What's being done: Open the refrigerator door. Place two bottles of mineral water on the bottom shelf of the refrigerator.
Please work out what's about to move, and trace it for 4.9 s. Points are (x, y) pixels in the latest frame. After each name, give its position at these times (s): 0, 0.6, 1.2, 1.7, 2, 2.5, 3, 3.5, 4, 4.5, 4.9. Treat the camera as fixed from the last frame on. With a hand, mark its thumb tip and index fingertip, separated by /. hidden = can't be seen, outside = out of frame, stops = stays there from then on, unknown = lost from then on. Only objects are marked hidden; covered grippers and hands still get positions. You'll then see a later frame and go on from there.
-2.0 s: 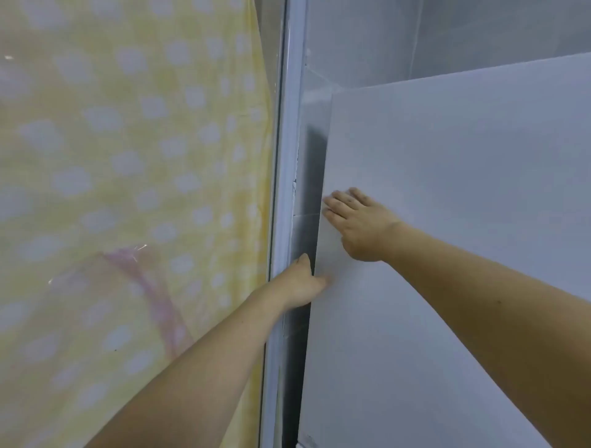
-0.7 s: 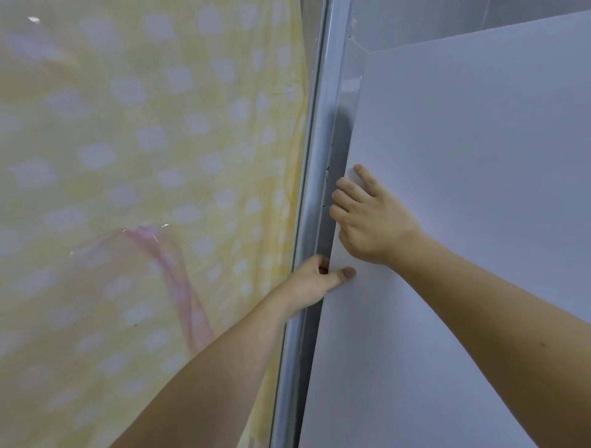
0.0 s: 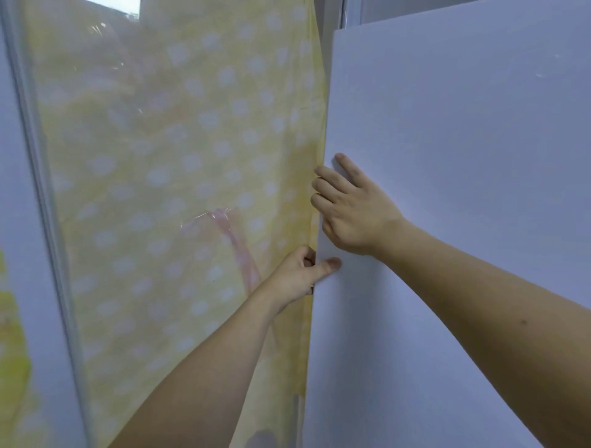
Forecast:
white refrigerator door: (457, 240) (502, 280) hidden hidden hidden hidden hidden hidden hidden hidden hidden
left hand: (340, 258)/(325, 262) (326, 289)/(306, 294) (347, 416)/(280, 442) outside unknown
right hand: (327, 208)/(329, 200) (312, 222)/(309, 214) (328, 308)/(308, 276) unknown

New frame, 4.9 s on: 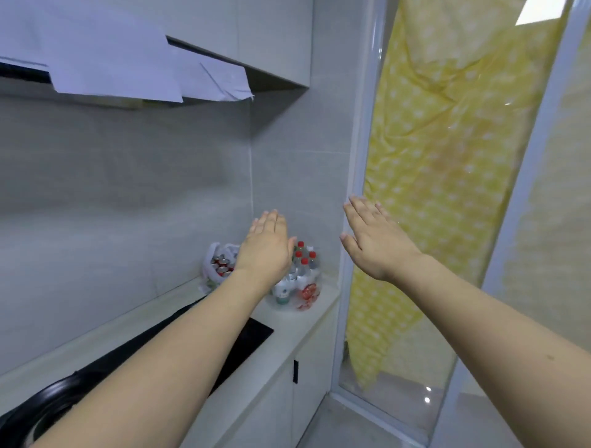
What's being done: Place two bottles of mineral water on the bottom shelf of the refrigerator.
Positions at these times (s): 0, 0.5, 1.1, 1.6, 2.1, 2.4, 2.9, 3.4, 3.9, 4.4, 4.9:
green-capped water bottle: (283, 289) (283, 289) (283, 289) (283, 289) (283, 289) (283, 289) (285, 286) (285, 278) (279, 224) (253, 226) (244, 237)
green-capped water bottle: (292, 274) (292, 274) (292, 274) (292, 274) (292, 274) (292, 274) (291, 275) (291, 271) (293, 224) (275, 229) (261, 235)
left hand: (291, 235)/(277, 213) (246, 251)/(232, 230) (283, 255)/(273, 240) (282, 252)/(275, 243) (278, 256)/(276, 257) (288, 259)/(282, 255) (286, 268)/(279, 266) (288, 259)/(281, 259) (275, 200)/(271, 202) (249, 195)/(247, 198) (236, 203)/(238, 205)
right hand: (343, 230)/(347, 199) (292, 240)/(295, 214) (319, 248)/(317, 229) (316, 255)/(310, 245) (312, 252)/(307, 250) (302, 252)/(299, 252) (292, 262)/(293, 262) (288, 260)/(290, 258) (292, 197)/(290, 201) (269, 196)/(270, 202) (249, 202)/(252, 208)

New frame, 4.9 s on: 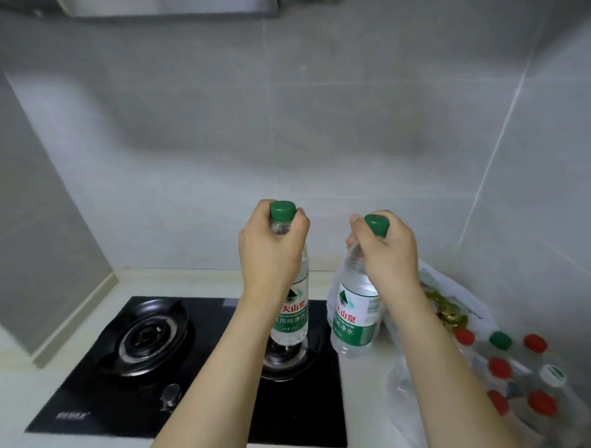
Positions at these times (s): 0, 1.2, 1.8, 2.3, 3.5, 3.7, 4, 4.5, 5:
green-capped water bottle: (291, 288) outside outside hidden hidden hidden hidden hidden hidden
green-capped water bottle: (358, 296) (94, 380) outside hidden hidden hidden hidden hidden hidden
left hand: (300, 212)/(295, 220) outside unknown
right hand: (353, 214)/(357, 231) (13, 295)/(37, 316) outside unknown

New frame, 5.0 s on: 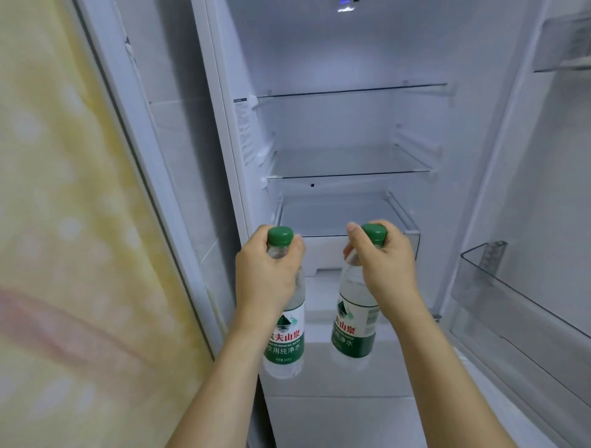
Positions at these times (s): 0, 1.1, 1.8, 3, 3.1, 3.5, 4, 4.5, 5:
green-capped water bottle: (286, 316) (296, 206) (290, 208) (289, 198) stops
green-capped water bottle: (357, 305) (327, 200) (317, 205) (307, 197) stops
left hand: (299, 236)/(291, 248) (292, 178)/(286, 177) (294, 220)/(284, 203) (287, 204)/(281, 194) (287, 203)/(279, 194) (289, 204)/(280, 195) (289, 204)/(281, 195) (291, 204)/(277, 197) (296, 207)/(283, 191)
right hand: (351, 222)/(354, 240) (337, 178)/(339, 178) (319, 220)/(324, 203) (312, 202)/(314, 196) (313, 202)/(315, 195) (314, 202)/(315, 195) (314, 202)/(315, 195) (313, 205)/(313, 204) (323, 208)/(330, 190)

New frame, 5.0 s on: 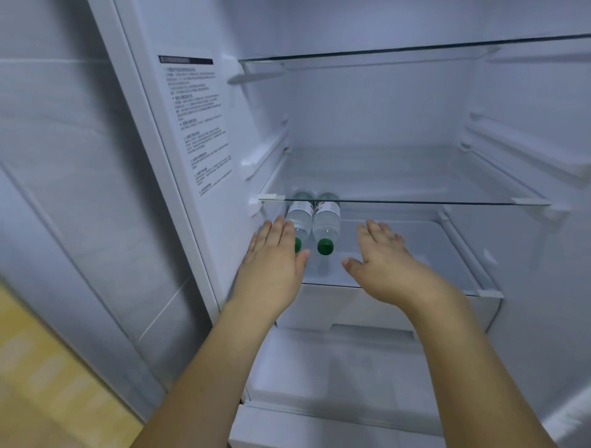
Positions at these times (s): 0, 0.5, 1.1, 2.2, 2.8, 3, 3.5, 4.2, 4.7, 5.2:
left hand: (304, 246)/(287, 216) (295, 257)/(283, 224) (292, 269)/(277, 235) outside unknown
right hand: (347, 253)/(361, 220) (329, 276)/(344, 239) (317, 288)/(332, 248) outside/(28, 404) unknown

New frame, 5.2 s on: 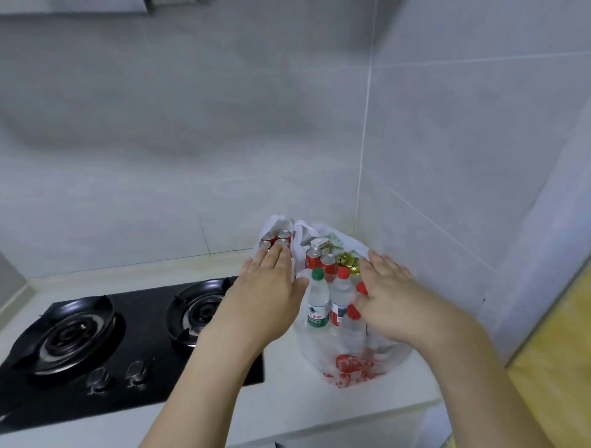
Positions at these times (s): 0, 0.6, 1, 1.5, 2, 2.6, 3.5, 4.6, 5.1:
green-capped water bottle: (318, 300) (318, 300) (318, 300) (318, 288) (319, 290) (310, 211) (203, 238) hidden hidden
red-capped water bottle: (342, 297) (342, 297) (342, 297) (339, 293) (340, 286) (338, 211) (246, 219) outside hidden
left hand: (303, 271)/(287, 237) (309, 260)/(304, 244) (315, 269)/(315, 257) (319, 282)/(321, 268) (321, 283)/(321, 273) (311, 191)/(305, 189) (188, 189)/(185, 192) unknown
right hand: (358, 286)/(362, 247) (330, 258)/(332, 239) (329, 271)/(335, 256) (338, 275)/(342, 262) (336, 271)/(347, 273) (334, 184)/(343, 185) (217, 174)/(229, 181) unknown

